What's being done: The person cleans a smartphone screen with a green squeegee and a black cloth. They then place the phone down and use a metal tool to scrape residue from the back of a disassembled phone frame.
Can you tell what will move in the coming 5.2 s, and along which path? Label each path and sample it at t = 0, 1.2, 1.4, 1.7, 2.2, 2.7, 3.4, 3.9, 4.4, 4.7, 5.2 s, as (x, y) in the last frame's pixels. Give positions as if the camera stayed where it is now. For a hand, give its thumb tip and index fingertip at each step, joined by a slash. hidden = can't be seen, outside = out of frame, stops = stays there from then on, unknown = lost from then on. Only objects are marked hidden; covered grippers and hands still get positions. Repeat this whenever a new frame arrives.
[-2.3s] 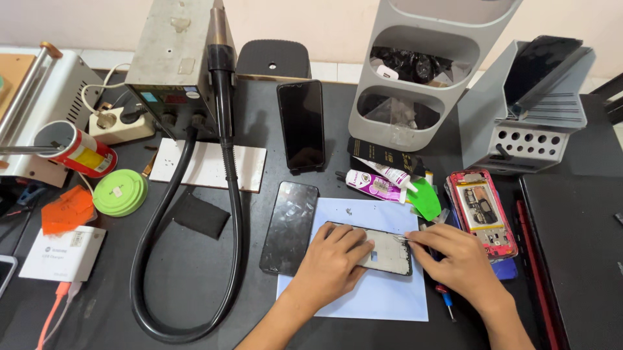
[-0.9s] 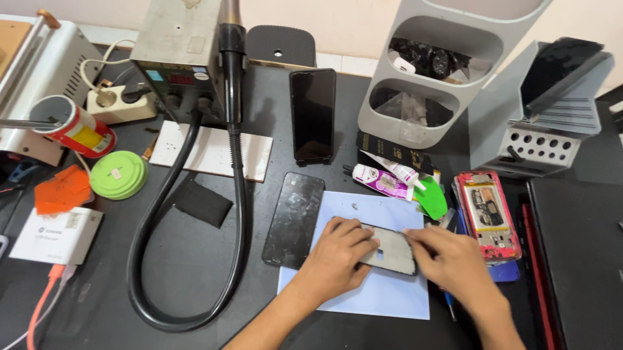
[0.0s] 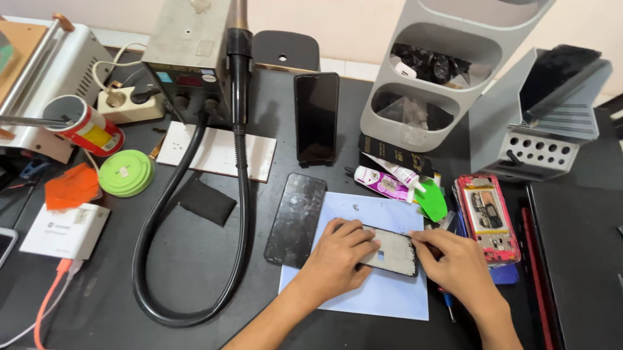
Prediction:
thin metal scraping tool: (412, 236) (408, 235) (399, 233) (397, 232) (400, 236) (400, 234) (395, 234) (393, 235) (405, 236) stops
right hand: (414, 244)/(412, 234) (409, 242)/(409, 233) (409, 244)/(404, 232) (404, 242)/(400, 231) (409, 248)/(406, 237) (409, 246)/(406, 234) (407, 245)/(402, 233) (406, 247)/(397, 235) (411, 245)/(408, 235) stops

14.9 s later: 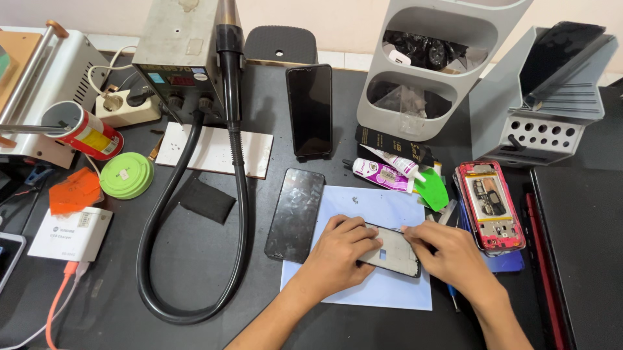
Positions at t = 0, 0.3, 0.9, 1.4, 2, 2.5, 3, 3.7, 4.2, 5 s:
right hand: (409, 240)/(407, 232) (410, 240)/(408, 233) (400, 236)/(406, 224) (415, 239)/(413, 230) (407, 237)/(405, 231) (410, 238)/(408, 231) (406, 235)/(404, 227) (404, 234)/(404, 227) (410, 238)/(408, 231) (391, 234)/(393, 227)

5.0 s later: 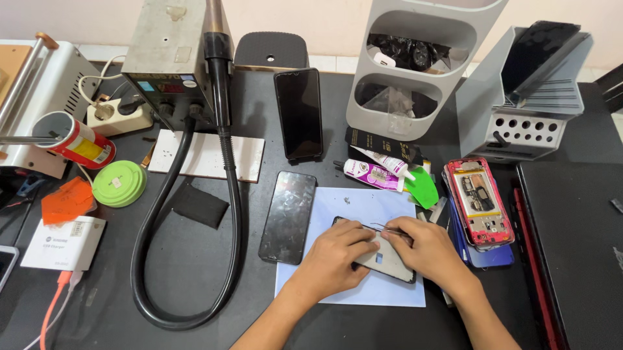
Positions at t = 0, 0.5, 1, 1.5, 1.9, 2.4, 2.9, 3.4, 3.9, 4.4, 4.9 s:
thin metal scraping tool: (389, 229) (425, 226) (391, 228) (383, 225) (385, 223) (384, 228) (389, 229) (384, 234) stops
left hand: (362, 266)/(374, 247) (361, 266)/(373, 246) (357, 252)/(372, 239) (356, 258)/(372, 242) (354, 258)/(370, 240) (358, 260)/(373, 245) (360, 263)/(375, 248) stops
right hand: (385, 234)/(387, 227) (404, 222)/(420, 225) (398, 236)/(395, 226) (392, 233)/(386, 224) (391, 230)/(390, 223) (391, 233)/(389, 226) (395, 236)/(393, 229) (391, 243)/(387, 234) stops

